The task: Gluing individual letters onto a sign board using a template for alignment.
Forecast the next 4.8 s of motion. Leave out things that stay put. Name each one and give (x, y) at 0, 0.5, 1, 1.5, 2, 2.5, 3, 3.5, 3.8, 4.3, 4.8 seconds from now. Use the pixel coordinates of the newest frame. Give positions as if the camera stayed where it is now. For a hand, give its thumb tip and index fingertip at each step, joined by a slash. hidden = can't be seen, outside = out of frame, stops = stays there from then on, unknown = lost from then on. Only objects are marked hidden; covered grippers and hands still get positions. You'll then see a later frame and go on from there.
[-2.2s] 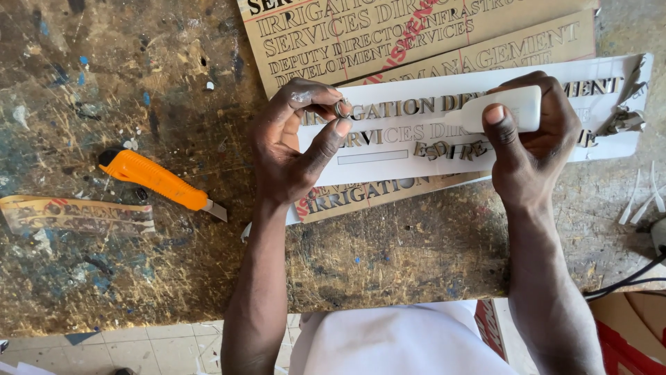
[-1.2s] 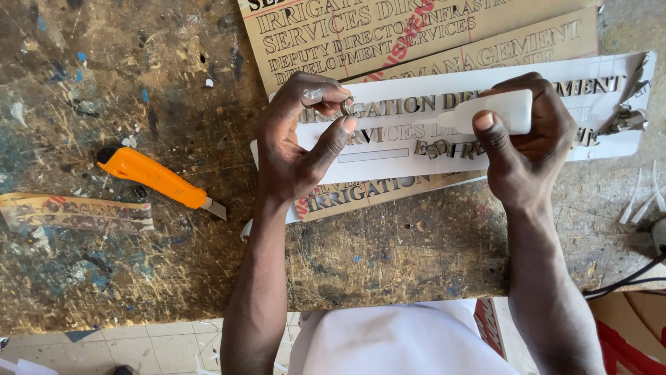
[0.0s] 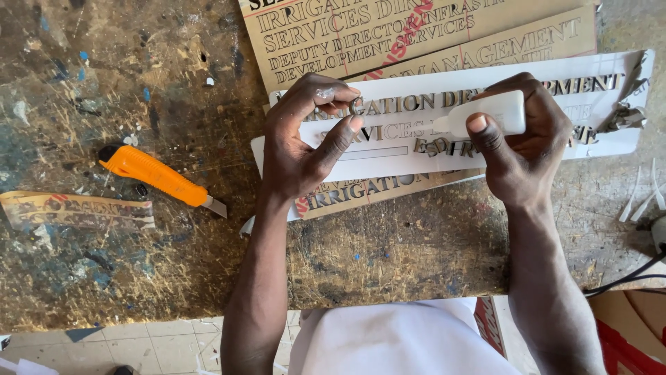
white glue bottle: (485, 115) (488, 114) (494, 111) (499, 111) (503, 106) (499, 106) (511, 102) (553, 80) (516, 31) outside outside
small metallic letter C: (356, 106) (359, 107) (358, 105) (359, 107) (361, 106) (361, 106) (373, 114) (379, 124) (384, 125) (373, 120) (382, 132)
left hand: (356, 120)/(355, 100) (358, 121)/(358, 99) (359, 120)/(358, 99) (360, 120)/(359, 98) (361, 119)/(361, 98) (361, 119)/(361, 98) (369, 123)/(373, 104) (376, 136)/(377, 117) (378, 136)/(381, 116) (373, 130)/(373, 109) (383, 142)/(383, 117)
right hand: (476, 118)/(487, 111) (477, 118)/(489, 110) (487, 114)/(497, 110) (490, 111)/(501, 107) (496, 104)/(505, 106) (493, 105)/(502, 106) (509, 100)/(506, 90) (520, 89)/(550, 55) (506, 52)/(529, 8) (514, 36)/outside (398, 130)/(393, 122)

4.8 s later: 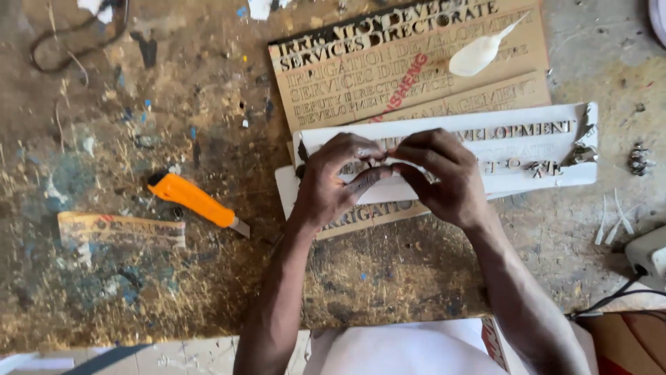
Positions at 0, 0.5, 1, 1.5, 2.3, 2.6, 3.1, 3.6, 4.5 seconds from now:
left hand: (385, 168)/(385, 148) (386, 173)/(388, 158) (384, 173)/(387, 161) (379, 156)/(375, 150) (386, 161)/(378, 152) stops
right hand: (397, 160)/(393, 153) (398, 167)/(393, 157) (410, 175)/(405, 160) (399, 171)/(394, 158) stops

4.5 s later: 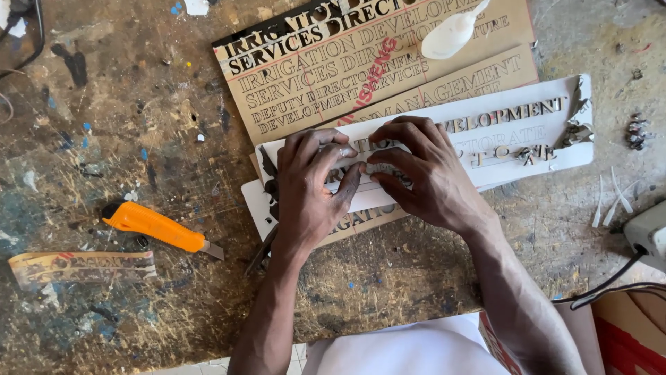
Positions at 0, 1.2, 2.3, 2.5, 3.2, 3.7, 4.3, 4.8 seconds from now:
small metallic letter C: (363, 159) (368, 167) (368, 168) (368, 168) (369, 168) (371, 168) (370, 171) (368, 173)
left hand: (360, 165)/(352, 157) (359, 164)/(351, 158) (364, 175)/(360, 168) (364, 174)/(360, 169) (363, 175)/(356, 170) (370, 176)/(353, 172) (372, 176)/(354, 171) (357, 174)/(361, 156)
right hand: (374, 174)/(370, 163) (379, 167)/(375, 162) (379, 165)/(373, 164) (379, 165)/(371, 164) (384, 166)/(378, 168) (387, 170)/(380, 172) (385, 174)/(380, 174) (400, 163)/(388, 162)

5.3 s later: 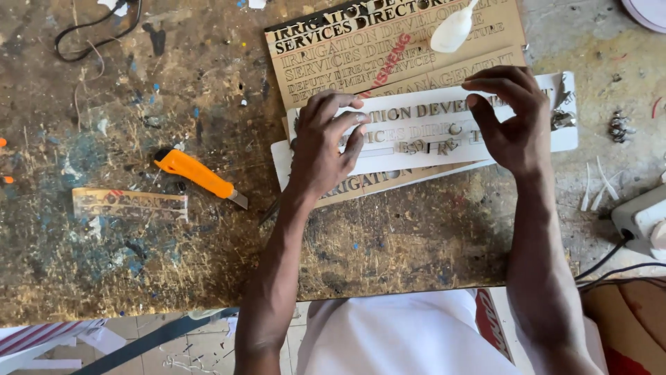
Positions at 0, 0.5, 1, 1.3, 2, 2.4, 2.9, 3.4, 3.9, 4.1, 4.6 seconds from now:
small metallic letter E: (399, 148) (399, 148) (399, 148) (399, 148) (399, 148) (399, 148) (399, 148) (399, 148) (399, 148) (399, 148) (358, 141)
left hand: (362, 127)/(363, 119) (369, 137)/(364, 121) (371, 140)/(364, 121) (370, 139)/(364, 122) (378, 138)/(364, 122) (377, 141)/(365, 122) (377, 141)/(370, 134) (379, 139)/(373, 136) (376, 139)/(372, 137) (377, 140)/(374, 133) (401, 159)/(402, 134)
right hand: (468, 97)/(464, 88) (479, 93)/(470, 91) (417, 136)/(407, 135) (404, 140)/(388, 137) (408, 139)/(385, 136) (409, 139)/(385, 136) (408, 140)/(385, 136) (418, 133)/(396, 127) (429, 122)/(417, 116) (472, 112)/(461, 86) (445, 62)/outside

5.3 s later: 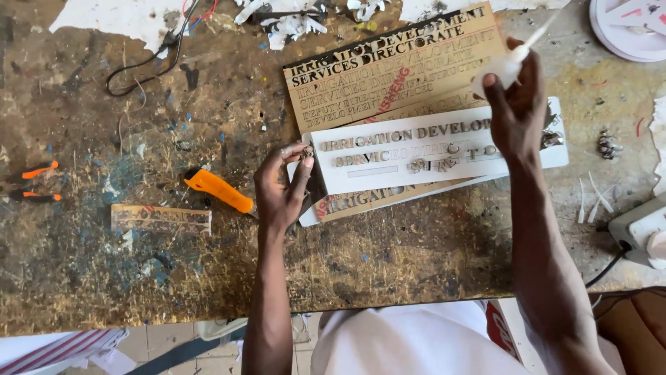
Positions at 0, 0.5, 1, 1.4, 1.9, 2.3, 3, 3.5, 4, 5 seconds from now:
white glue bottle: (499, 73) (558, 102) (570, 101) (462, 116) (471, 118) (464, 123) (457, 125) stops
small metallic letter E: (307, 152) (316, 141) (342, 142) (354, 145) (385, 131) stops
left hand: (309, 161)/(304, 146) (319, 147)/(316, 135) (345, 148)/(340, 137) (356, 153)/(354, 139) (386, 140)/(388, 128) (381, 140)/(379, 134) stops
right hand: (490, 76)/(505, 47) (545, 104)/(568, 82) (544, 100)/(587, 64) (446, 132)/(465, 109) (468, 121)/(471, 115) (459, 123)/(465, 121) (449, 127)/(458, 125) stops

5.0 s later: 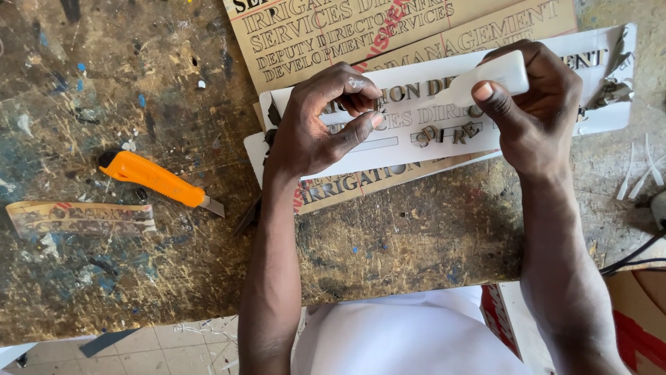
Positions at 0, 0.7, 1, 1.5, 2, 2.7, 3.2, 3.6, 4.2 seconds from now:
white glue bottle: (488, 80) (496, 77) (498, 76) (496, 77) (498, 78) (495, 80) (493, 83) (497, 81) (542, 57)
right hand: (476, 83)/(490, 76) (484, 81)/(496, 73) (488, 78)/(498, 73) (485, 79)/(498, 74) (487, 82)/(498, 77) (484, 82)/(495, 78) (481, 85)/(492, 81) (484, 81)/(495, 76) (544, 64)/(539, 49)

